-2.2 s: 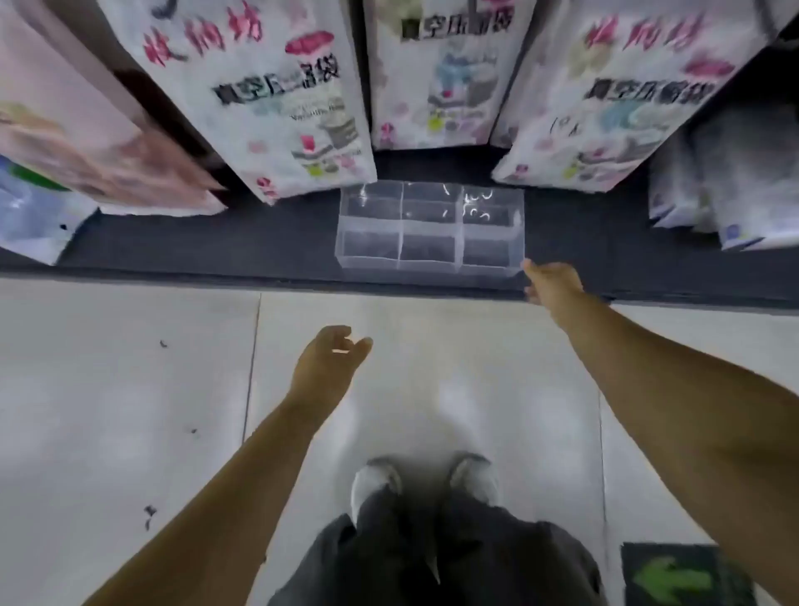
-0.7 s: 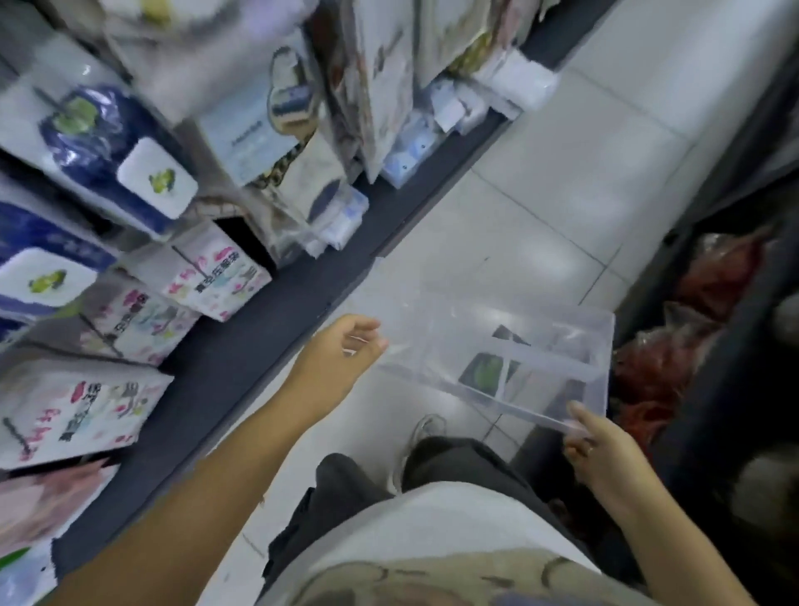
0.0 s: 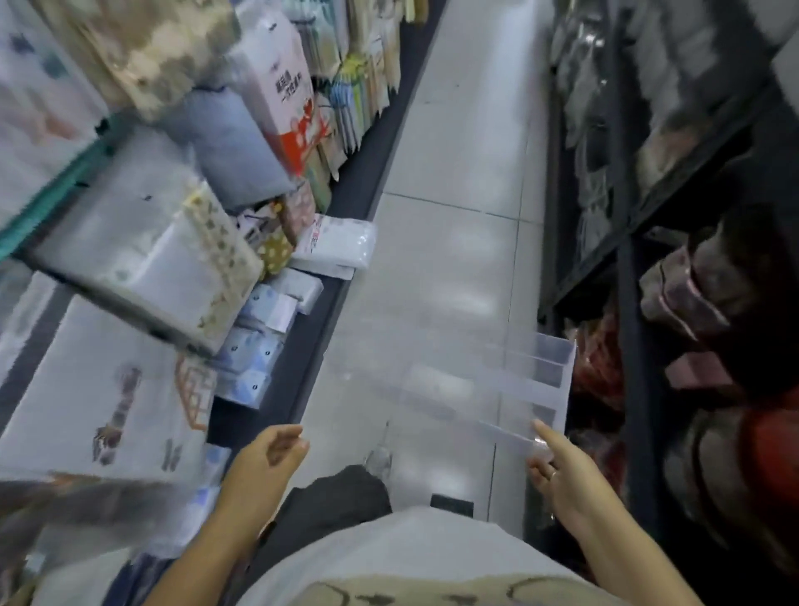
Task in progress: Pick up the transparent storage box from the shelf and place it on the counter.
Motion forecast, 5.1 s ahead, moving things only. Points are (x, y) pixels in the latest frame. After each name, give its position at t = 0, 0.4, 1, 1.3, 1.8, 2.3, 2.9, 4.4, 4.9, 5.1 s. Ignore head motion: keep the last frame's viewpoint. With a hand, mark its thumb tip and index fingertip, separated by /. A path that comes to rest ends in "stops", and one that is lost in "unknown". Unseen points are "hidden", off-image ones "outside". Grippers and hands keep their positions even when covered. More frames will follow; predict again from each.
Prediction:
clear six-compartment storage box: (456, 381) (523, 157) outside outside outside outside outside outside outside outside
left hand: (305, 443)/(306, 432) (404, 152)/(404, 149) (411, 58)/(412, 55) outside outside outside outside outside outside outside
right hand: (529, 423)/(524, 431) (565, 232)/(561, 242) (543, 29)/(541, 49) outside/(539, 3) outside outside outside outside outside outside

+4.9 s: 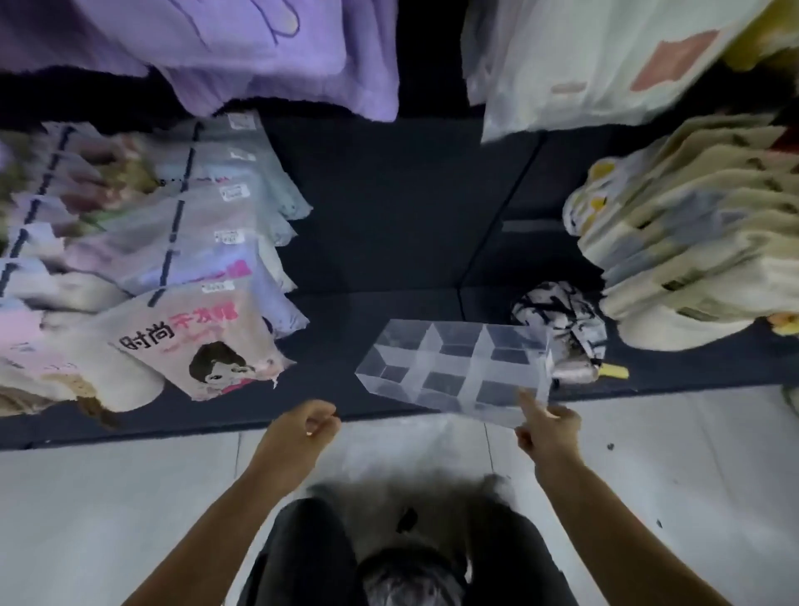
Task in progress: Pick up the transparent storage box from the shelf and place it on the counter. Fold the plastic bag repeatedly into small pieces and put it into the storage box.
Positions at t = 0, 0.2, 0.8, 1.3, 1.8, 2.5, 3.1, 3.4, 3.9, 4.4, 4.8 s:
clear six-compartment storage box: (458, 366) (436, 348) (397, 345) (395, 368) (393, 329) (395, 336) stops
thin translucent plastic bag: hidden hidden hidden hidden hidden (393, 445) (396, 422) (374, 429) (404, 412) (404, 431) (390, 435)
left hand: (334, 419)/(336, 410) (370, 409)/(367, 408) (398, 410)/(385, 389) (398, 420)/(386, 395) (396, 422)/(387, 395) (385, 437)/(372, 416) (358, 399)/(364, 399) (353, 402)/(362, 411) (377, 418)/(382, 418) (384, 414)/(385, 422) (371, 409)/(380, 418)
right hand: (516, 385)/(542, 401) (483, 354)/(498, 365) (441, 353)/(447, 350) (388, 397)/(388, 370) (378, 358)/(384, 333) (391, 436)/(393, 434) (419, 407)/(417, 400) (386, 458)/(389, 407) (416, 407)/(405, 401) (441, 402)/(440, 393) (398, 436)/(396, 428)

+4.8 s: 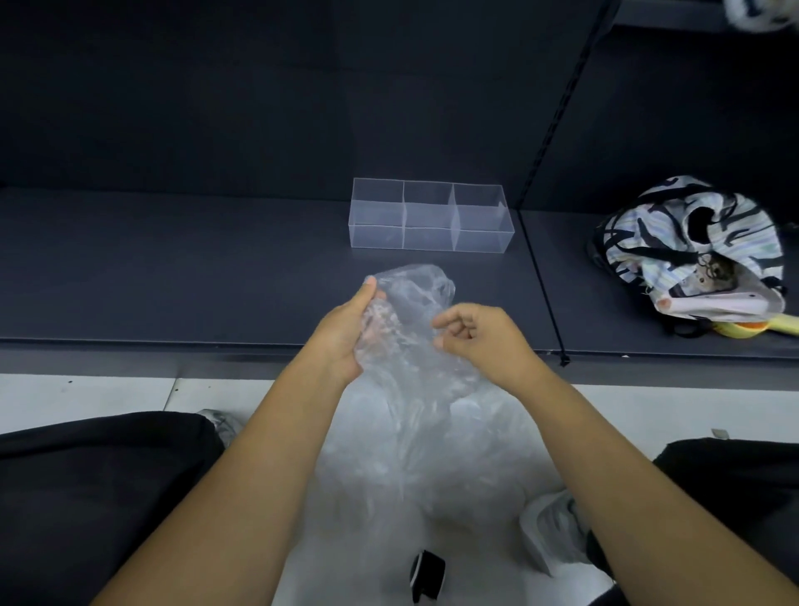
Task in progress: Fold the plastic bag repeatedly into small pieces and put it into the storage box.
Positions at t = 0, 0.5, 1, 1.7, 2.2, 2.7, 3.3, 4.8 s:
thin translucent plastic bag: (415, 350) (444, 365) (438, 365) (416, 359) (378, 361) (393, 327) (392, 310) (409, 307)
left hand: (383, 279)/(400, 300) (397, 272)/(389, 259) (406, 334)/(395, 337) (373, 284)/(376, 290) (335, 290)/(336, 295) (333, 281)/(334, 285) (335, 304)/(335, 331) (395, 308)/(379, 280)
right hand: (432, 341)/(429, 325) (468, 291)/(474, 308) (483, 320)/(497, 330) (483, 319)/(455, 329) (447, 363)/(441, 366) (510, 295)/(513, 293) (468, 344)/(472, 370) (422, 310)/(439, 287)

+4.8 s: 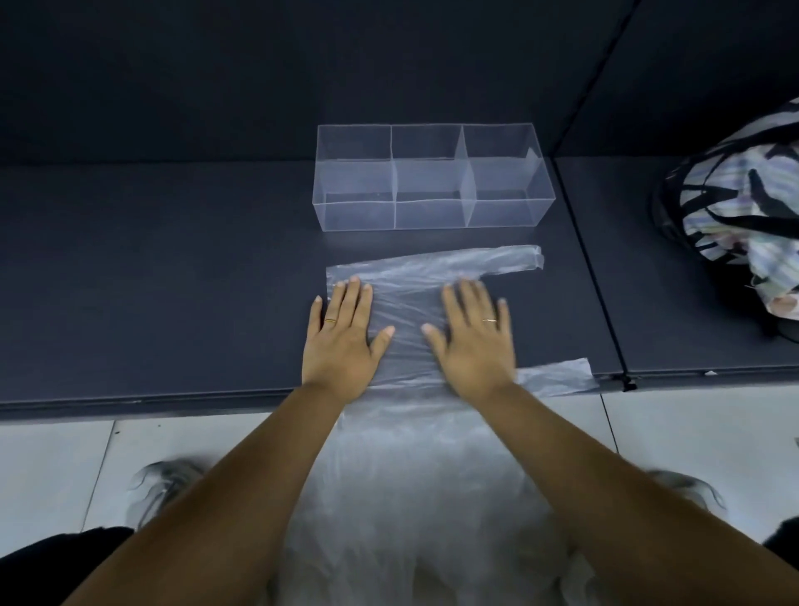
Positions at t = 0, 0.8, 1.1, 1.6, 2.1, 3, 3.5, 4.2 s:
thin translucent plastic bag: (408, 319) (423, 322) (415, 322) (417, 324) (411, 300) (402, 301) (411, 301) (410, 316)
left hand: (387, 325)/(363, 281) (391, 326)/(367, 281) (384, 455)/(387, 390) (334, 361)/(338, 364) (335, 277)/(327, 292) (391, 333)/(367, 280) (426, 350)/(411, 300) (412, 361)/(405, 339)
right hand: (426, 325)/(448, 284) (543, 281)/(580, 252) (437, 444)/(441, 379) (556, 348)/(561, 357) (535, 261)/(540, 270) (421, 297)/(437, 252) (479, 327)/(478, 332) (473, 332)/(470, 331)

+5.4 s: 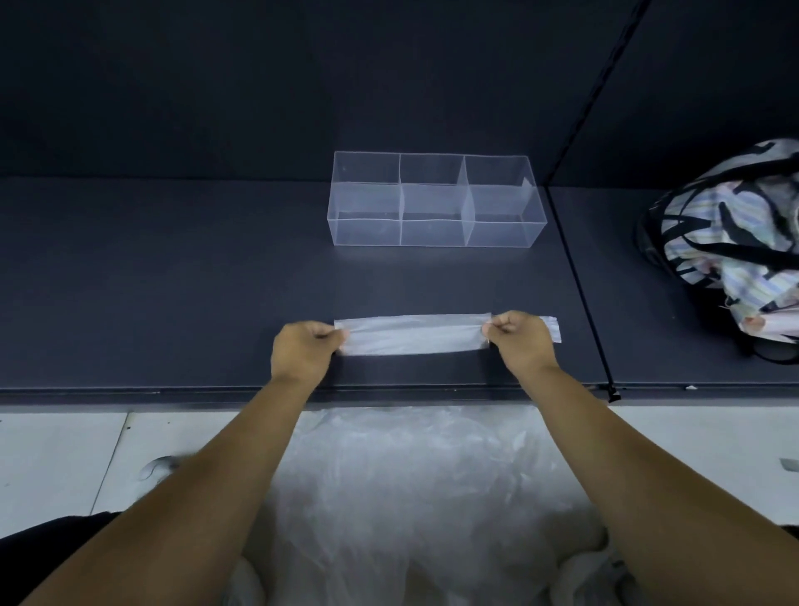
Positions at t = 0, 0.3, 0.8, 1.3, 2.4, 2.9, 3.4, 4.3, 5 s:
thin translucent plastic bag: (424, 334) (434, 332) (441, 334) (440, 336) (425, 332) (427, 348) (429, 350) (424, 343) (422, 343)
left hand: (344, 331)/(342, 343) (400, 343)/(402, 315) (447, 382)/(428, 332) (447, 385)/(429, 335) (424, 307)/(441, 305) (392, 310)/(389, 293) (438, 371)/(451, 372) (427, 364)/(407, 318) (432, 367)/(399, 316)
right hand: (487, 326)/(485, 330) (488, 325)/(485, 326) (451, 347)/(458, 314) (548, 326)/(545, 328) (459, 351)/(453, 345) (468, 365)/(468, 353) (476, 364)/(465, 320) (432, 352)/(440, 347) (430, 351)/(436, 349)

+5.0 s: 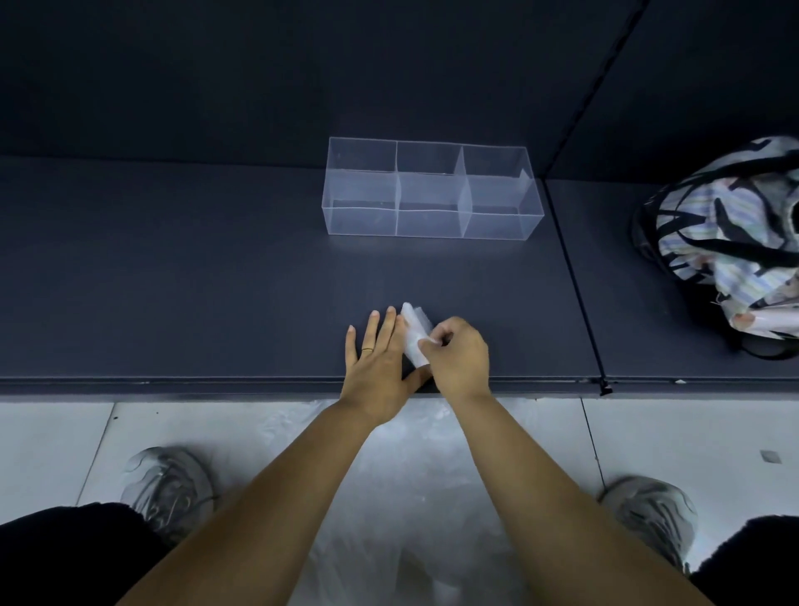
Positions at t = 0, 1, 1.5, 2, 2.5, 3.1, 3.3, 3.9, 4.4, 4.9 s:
thin translucent plastic bag: (417, 335) (503, 180) (496, 211) (503, 221) stops
thin translucent plastic bag: hidden hidden hidden hidden (425, 467) (461, 457) (461, 463) (453, 429) (449, 442) (396, 350)
left hand: (427, 359)/(395, 307) (446, 190)/(446, 178) (434, 261)/(413, 215) (364, 382)/(339, 336) (447, 396)/(432, 372) (357, 383)/(353, 419) (357, 368)/(366, 399) (317, 364)/(331, 385) (466, 374)/(447, 334) (337, 257)/(334, 266)
right hand: (426, 343)/(432, 341) (513, 182)/(517, 188) (524, 201)/(539, 183) (402, 499)/(426, 444) (427, 398)/(454, 423) (587, 358)/(564, 372) (604, 365)/(534, 388) (557, 393)/(518, 362) (460, 382)/(479, 393) (535, 357)/(540, 370)

